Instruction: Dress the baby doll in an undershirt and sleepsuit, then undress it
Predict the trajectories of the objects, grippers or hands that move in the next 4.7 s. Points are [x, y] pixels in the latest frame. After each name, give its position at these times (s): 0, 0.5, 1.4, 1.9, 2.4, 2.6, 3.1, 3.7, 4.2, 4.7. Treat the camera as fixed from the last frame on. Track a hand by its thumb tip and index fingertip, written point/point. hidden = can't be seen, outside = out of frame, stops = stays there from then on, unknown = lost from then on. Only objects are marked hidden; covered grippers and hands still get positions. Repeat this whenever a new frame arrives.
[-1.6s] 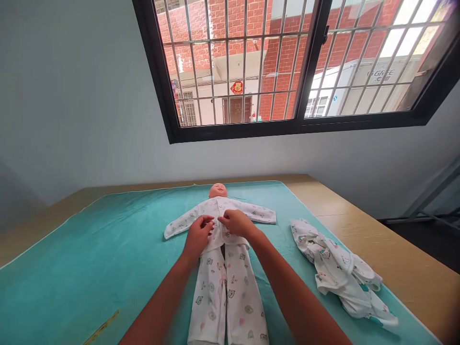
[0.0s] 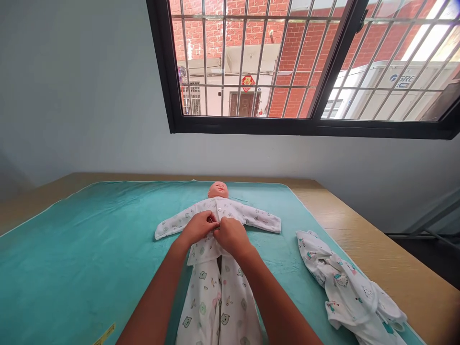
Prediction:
left hand: [219, 224]/[215, 226] [220, 230]/[218, 231] [221, 223]/[217, 227] [221, 222]/[220, 226] [221, 227]/[218, 231] [223, 225]/[216, 230] [220, 224]/[215, 228] [219, 225]/[219, 226] [215, 216]/[221, 211] [219, 213]/[221, 210]
right hand: [221, 231]/[221, 232] [225, 229]/[231, 236] [225, 228]/[229, 234] [221, 225]/[226, 229] [222, 226]/[224, 229] [223, 225]/[224, 229] [223, 225]/[224, 229] [223, 226]/[222, 230] [220, 219]/[225, 223] [227, 212]/[226, 215]

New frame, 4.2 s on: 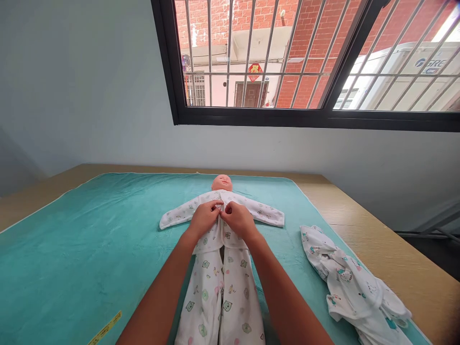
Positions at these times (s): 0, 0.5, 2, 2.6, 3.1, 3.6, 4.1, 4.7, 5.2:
left hand: [219, 208]/[225, 204] [222, 206]/[224, 203] [218, 201]/[222, 202] [218, 203]/[222, 198] [222, 190]/[222, 195] [218, 191]/[219, 194] [220, 191]/[224, 191] [211, 192]/[211, 195] [204, 199]/[205, 192]
right hand: [223, 211]/[228, 216] [230, 204]/[230, 208] [225, 202]/[225, 204] [227, 200]/[228, 203] [231, 197]/[227, 196] [220, 193]/[222, 197] [223, 191]/[223, 197] [242, 191]/[241, 194] [236, 188]/[233, 185]

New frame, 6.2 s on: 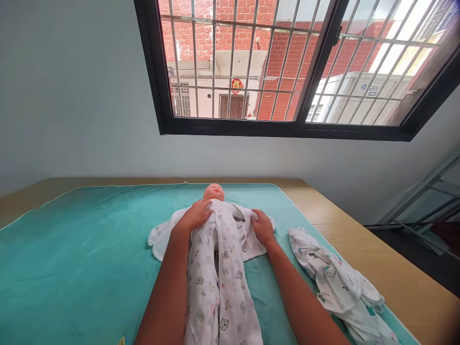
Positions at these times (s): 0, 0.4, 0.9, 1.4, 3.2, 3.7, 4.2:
baby doll: [216, 241] [216, 241] [216, 241] [216, 241] [216, 241] [225, 233] hidden
white buttoned baby shirt with pastel prints: [216, 233] [214, 232] [215, 232] [213, 232] [191, 233] [193, 233] [191, 236]
left hand: [211, 210]/[213, 203] [210, 204]/[211, 202] [196, 206]/[199, 205] [187, 226]/[193, 211] [149, 215]/[154, 225] [142, 218]/[149, 225] [137, 219]/[144, 222]
right hand: [255, 218]/[251, 208] [247, 216]/[241, 212] [261, 216]/[255, 213] [265, 222]/[258, 214] unknown

